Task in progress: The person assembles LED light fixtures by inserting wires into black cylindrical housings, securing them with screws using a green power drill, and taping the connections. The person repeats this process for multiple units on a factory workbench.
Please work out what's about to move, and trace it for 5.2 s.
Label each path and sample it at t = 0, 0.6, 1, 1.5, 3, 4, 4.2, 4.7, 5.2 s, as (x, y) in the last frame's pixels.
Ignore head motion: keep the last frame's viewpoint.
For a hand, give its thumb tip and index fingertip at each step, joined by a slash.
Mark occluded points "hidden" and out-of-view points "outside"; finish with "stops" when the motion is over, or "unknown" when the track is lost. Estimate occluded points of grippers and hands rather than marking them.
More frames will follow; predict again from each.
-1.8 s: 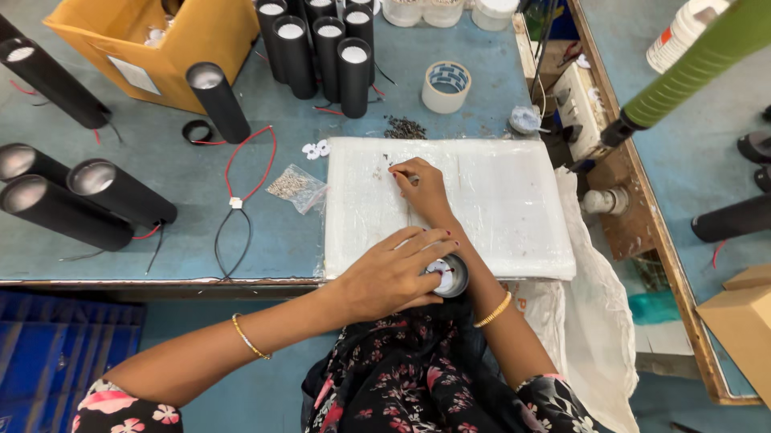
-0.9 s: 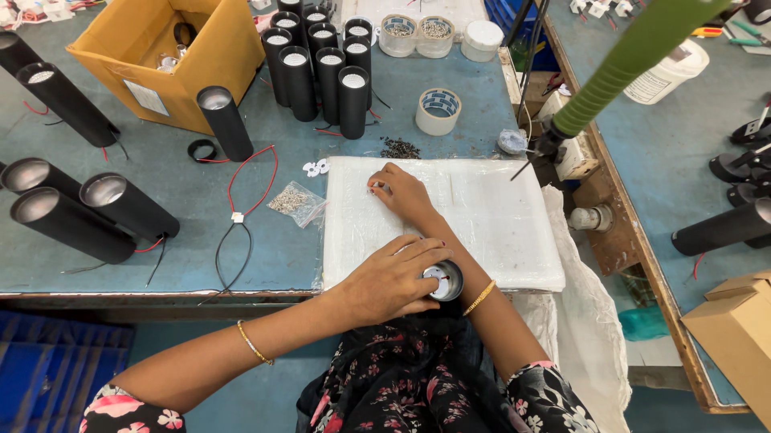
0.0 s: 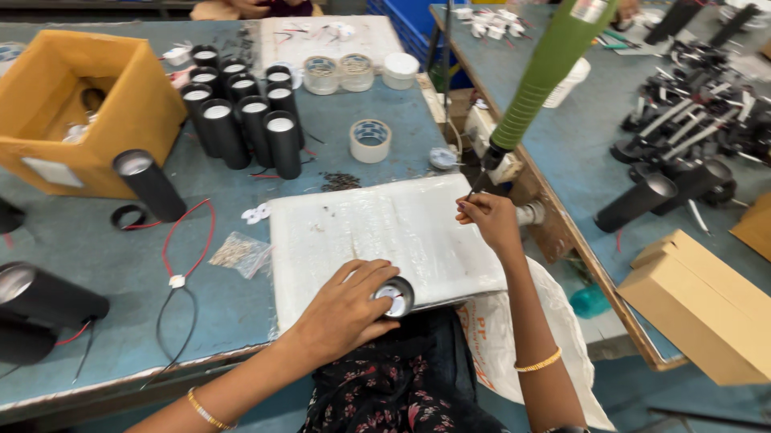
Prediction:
black cylindrical housing: (393, 298) (374, 300) (378, 301) (389, 296) (395, 295) (364, 258) stops
green electric screwdriver: (542, 70) (542, 70) (542, 70) (498, 108) (458, 153) (557, 140) (555, 153) (560, 162) (568, 160)
small screw: (459, 204) (485, 213) hidden hidden hidden hidden hidden hidden hidden
left hand: (393, 331)/(382, 307) (366, 327)/(362, 303) (371, 328)/(365, 306) (388, 328)/(380, 308) (394, 328)/(384, 308) (375, 269)/(366, 248) (374, 273)/(369, 244) (327, 237)/(325, 227) (320, 224)/(313, 219)
right hand: (461, 202)/(459, 202) (481, 215)/(485, 216) (466, 190)/(475, 146) (553, 65)/(491, 68) (495, 192)/(411, 183) (639, 157)/(532, 151) (643, 163)/(543, 166) (638, 185)/(541, 182) (635, 182)/(536, 184)

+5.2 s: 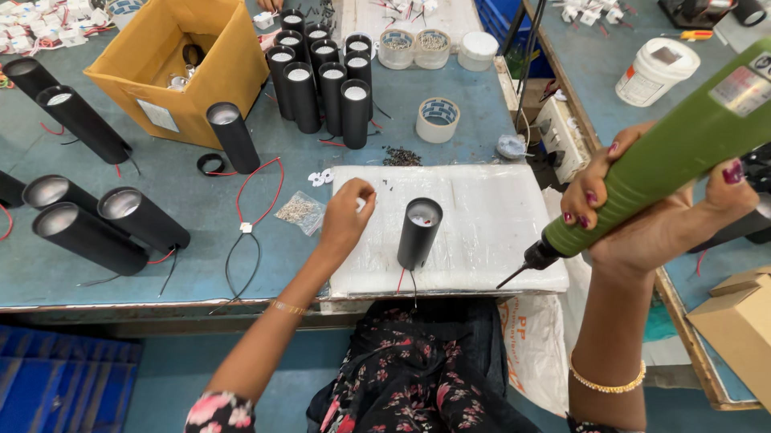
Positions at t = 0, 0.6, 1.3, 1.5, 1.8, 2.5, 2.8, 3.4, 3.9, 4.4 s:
black cylindrical housing: (418, 233) (418, 233) (418, 233) (418, 233) (418, 233) (418, 233) (418, 233) (427, 254) (434, 280) (440, 276)
green electric screwdriver: (669, 156) (679, 180) (677, 184) (677, 183) (670, 180) (644, 184) (655, 187) (659, 192) (673, 258) (636, 222)
small screw: (371, 198) (457, 325) (480, 323) (479, 321) (477, 319) (473, 317) hidden hidden hidden hidden
left hand: (374, 196)/(368, 191) (452, 322)/(449, 319) (481, 333)/(468, 325) (479, 333)/(467, 324) (478, 330)/(464, 322) (473, 328)/(469, 318) (445, 293)/(395, 222) (438, 275)/(419, 229) (442, 312)/(429, 274) (447, 309)/(433, 276)
right hand: (742, 195)/(615, 184) outside/(618, 209) (770, 229)/(616, 212) (765, 227)/(615, 211) (747, 220)/(610, 210) (720, 216)/(581, 208) (742, 214)/(590, 207) (739, 231)/(588, 216) outside/(698, 219) (767, 274)/(615, 219)

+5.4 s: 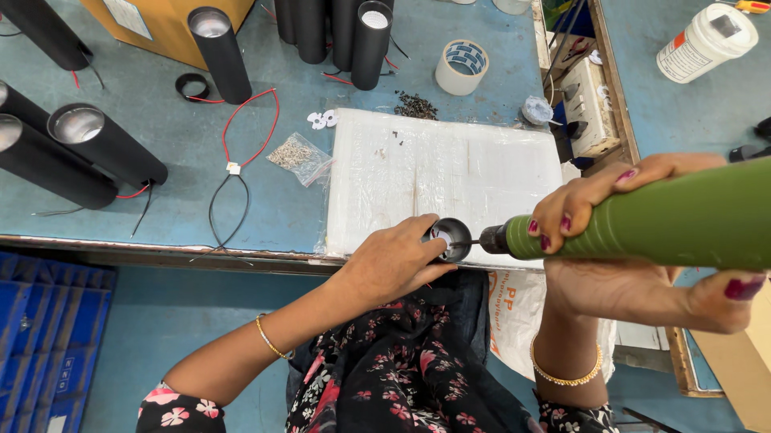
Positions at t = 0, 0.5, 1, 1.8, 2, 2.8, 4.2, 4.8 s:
black cylindrical housing: (448, 241) (449, 243) (449, 243) (447, 253) (446, 255) (440, 258) (443, 265) (186, 46)
green electric screwdriver: (657, 223) (657, 219) (663, 220) (664, 264) (664, 265) (651, 209) (727, 162) (674, 58)
left hand: (450, 273)/(436, 247) (452, 273)/(439, 247) (451, 272)/(437, 248) (457, 275)/(460, 239) (455, 278)/(458, 241) (451, 280)/(455, 240) (447, 284)/(458, 248) (223, 31)/(158, 9)
right hand: (738, 290)/(628, 197) (742, 310)/(610, 203) (738, 303)/(607, 212) (605, 252)/(596, 224) (568, 239)/(600, 227) (524, 219)/(547, 199) (739, 139)/(723, 119) (545, 180)/(568, 165)

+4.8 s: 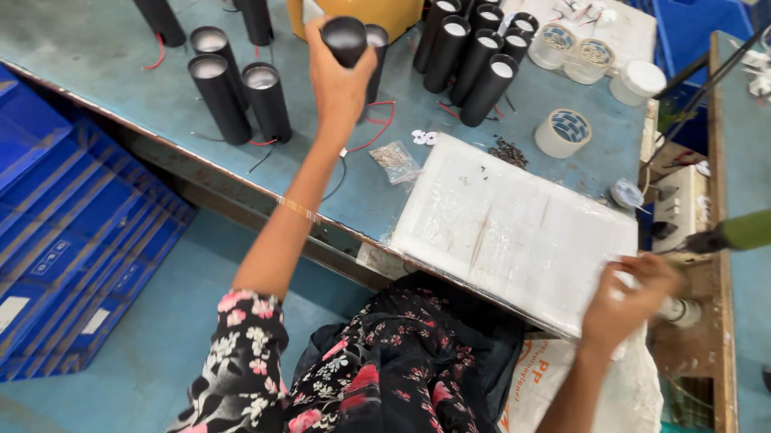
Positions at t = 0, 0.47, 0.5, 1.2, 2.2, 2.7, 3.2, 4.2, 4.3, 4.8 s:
black cylindrical housing: (343, 45) (307, 46) (306, 46) hidden hidden hidden hidden (305, 66) stops
black cylindrical housing: hidden hidden hidden outside outside outside (768, 393) (486, 252) (486, 241) (487, 229)
left hand: (373, 43)/(335, 14) (322, 36)/outside (320, 36)/outside (510, 339)/(535, 339) outside outside (546, 317)/(569, 325) (506, 277)/(512, 250) (493, 274)/(513, 242) (330, 173)/(323, 164)
right hand: (611, 265)/(641, 257) (532, 258)/(533, 253) (532, 258)/(532, 253) (488, 247)/(493, 244) (504, 218)/(501, 219) (524, 242)/(522, 239) (523, 264)/(526, 260) (458, 266)/(493, 252) (456, 263)/(486, 247) (459, 245)/(497, 233)

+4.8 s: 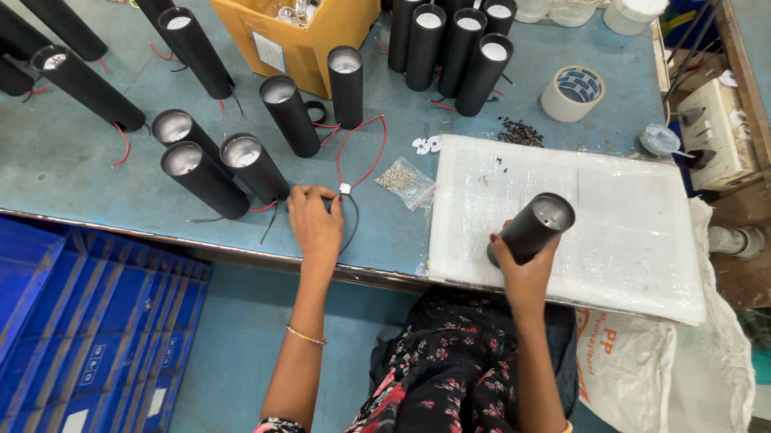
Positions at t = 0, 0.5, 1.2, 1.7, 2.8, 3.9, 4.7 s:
black cylindrical housing: (531, 230) (528, 237) (528, 237) (528, 237) (528, 237) (528, 237) (540, 263)
LED chip with red and black wires: (345, 189) (357, 185) (454, 261) (494, 285) (499, 305) (533, 173) (506, 244)
left hand: (339, 202)/(330, 196) (339, 196)/(339, 196) (444, 267)/(439, 275) (436, 293)/(442, 293) (397, 294)/(395, 284) (530, 204)/(525, 203) (522, 247)/(516, 237)
right hand: (495, 240)/(531, 217) (546, 250)/(581, 212) (504, 270)/(528, 260) (549, 284)/(568, 283) (607, 323)/(610, 310) (581, 230)/(592, 223) (570, 269)/(572, 262)

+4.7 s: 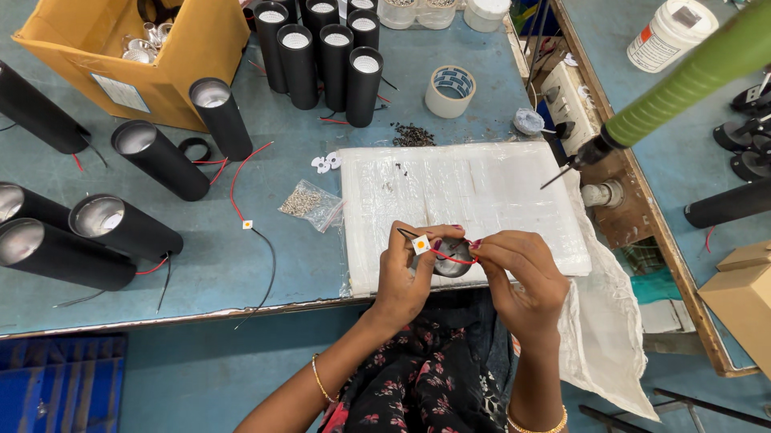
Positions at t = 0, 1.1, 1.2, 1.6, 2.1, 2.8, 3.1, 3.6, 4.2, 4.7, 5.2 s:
black cylindrical housing: (451, 256) (451, 252) (451, 252) (449, 255) (421, 266) (423, 274) (424, 270) stops
LED chip with red and black wires: (420, 244) (424, 252) (424, 250) (455, 236) (439, 261) (461, 279) (465, 280) (458, 286) (452, 295) (449, 302) (438, 306)
left hand: (437, 242)/(431, 234) (432, 246)/(431, 233) (430, 250)/(430, 233) (440, 237)/(436, 235) (411, 270)/(404, 264) (416, 261)/(408, 261) (421, 266)/(413, 263) (424, 268)/(419, 260) (411, 286)/(412, 276) stops
right hand: (481, 252)/(480, 247) (479, 258)/(480, 255) (479, 257)/(480, 254) (471, 249)/(471, 237) (439, 264)/(437, 251) (436, 271)/(434, 255) (441, 270)/(438, 250) (446, 268)/(439, 251) (443, 271)/(437, 255) stops

